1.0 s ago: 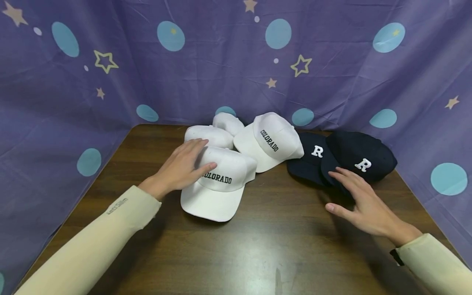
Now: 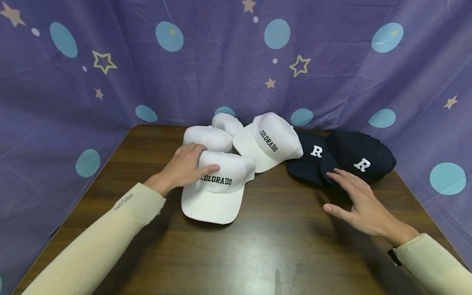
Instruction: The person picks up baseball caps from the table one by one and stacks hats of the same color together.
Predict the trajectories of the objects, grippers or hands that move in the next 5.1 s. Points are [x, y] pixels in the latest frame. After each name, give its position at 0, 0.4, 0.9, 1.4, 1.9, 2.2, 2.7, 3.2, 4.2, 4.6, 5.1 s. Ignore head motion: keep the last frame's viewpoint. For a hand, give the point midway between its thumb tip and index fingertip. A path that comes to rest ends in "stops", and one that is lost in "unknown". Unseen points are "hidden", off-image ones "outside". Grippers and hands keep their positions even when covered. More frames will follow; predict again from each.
white Colorado baseball cap: [216, 183] [219, 188] [221, 193] [220, 195] [230, 209] [234, 216] [237, 221] [239, 221] [241, 224] stops
left hand: [207, 159] [206, 164] [208, 169] [208, 170] [220, 180] [225, 185] [228, 188] [231, 187] [216, 165] [208, 157] [204, 145]

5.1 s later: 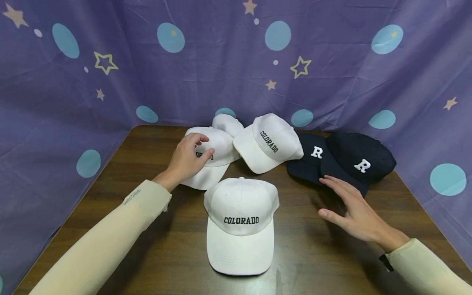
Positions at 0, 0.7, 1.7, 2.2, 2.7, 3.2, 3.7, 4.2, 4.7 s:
white Colorado baseball cap: [206, 156] [206, 156] [204, 162] [198, 165] [194, 165] [188, 165] [187, 160] [191, 149] hidden
left hand: [205, 146] [206, 135] [200, 146] [193, 142] [185, 140] [185, 136] [184, 128] [181, 114] [198, 119]

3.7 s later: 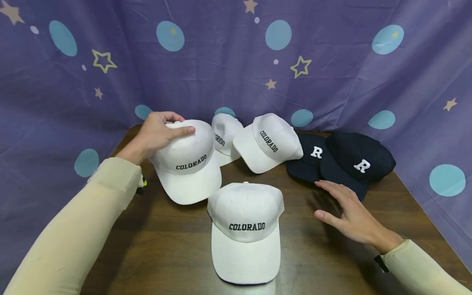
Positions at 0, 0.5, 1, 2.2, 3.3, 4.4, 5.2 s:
white Colorado baseball cap: [188, 161] [193, 150] [209, 159] [240, 200] [247, 229] [242, 229] [243, 229]
left hand: [184, 128] [180, 113] [197, 118] [243, 156] [254, 185] [244, 186] [240, 178]

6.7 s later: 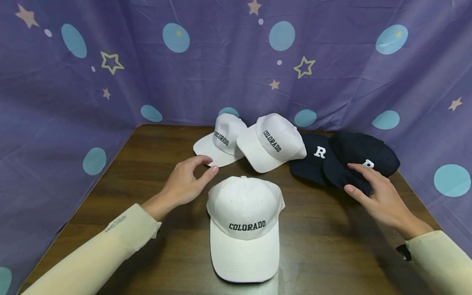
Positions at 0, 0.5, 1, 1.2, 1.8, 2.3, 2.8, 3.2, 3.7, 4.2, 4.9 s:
navy baseball cap with R: [361, 164] [361, 164] [361, 164] [361, 164] [359, 165] [359, 166] [362, 168] [367, 171] [364, 181] [354, 193] [343, 208]
left hand: [209, 165] [202, 168] stops
right hand: [342, 177] [357, 165] [372, 149] [376, 144] [376, 138] [375, 142] [380, 144] [383, 144] [378, 150] [365, 159] [351, 172]

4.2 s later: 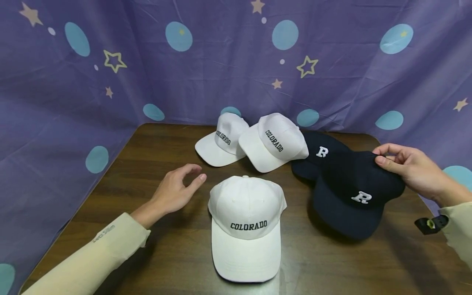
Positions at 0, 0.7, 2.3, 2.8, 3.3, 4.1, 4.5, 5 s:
navy baseball cap with R: [356, 194] [345, 209] [331, 229] stops
right hand: [369, 160] [354, 172] [329, 188] [329, 187] [330, 184] [337, 175] [342, 160] [340, 150]

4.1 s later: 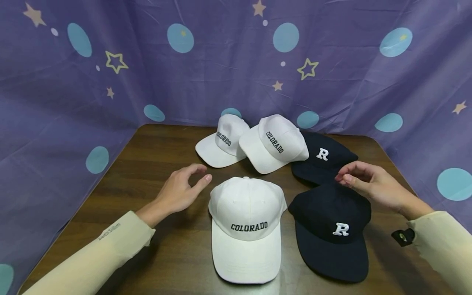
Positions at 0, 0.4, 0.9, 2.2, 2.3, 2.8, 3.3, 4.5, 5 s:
navy baseball cap with R: [322, 158] [322, 158] [322, 158] [322, 158] [322, 158] [322, 158] [322, 161] [337, 150] [343, 144]
left hand: [203, 173] [203, 172] [206, 172] [237, 173] [237, 174] [236, 175] [236, 175] [228, 171] [222, 170]
right hand: [337, 176] [342, 161] [341, 152] [331, 143] [331, 142] [328, 143] [330, 148] [346, 127] [356, 116]

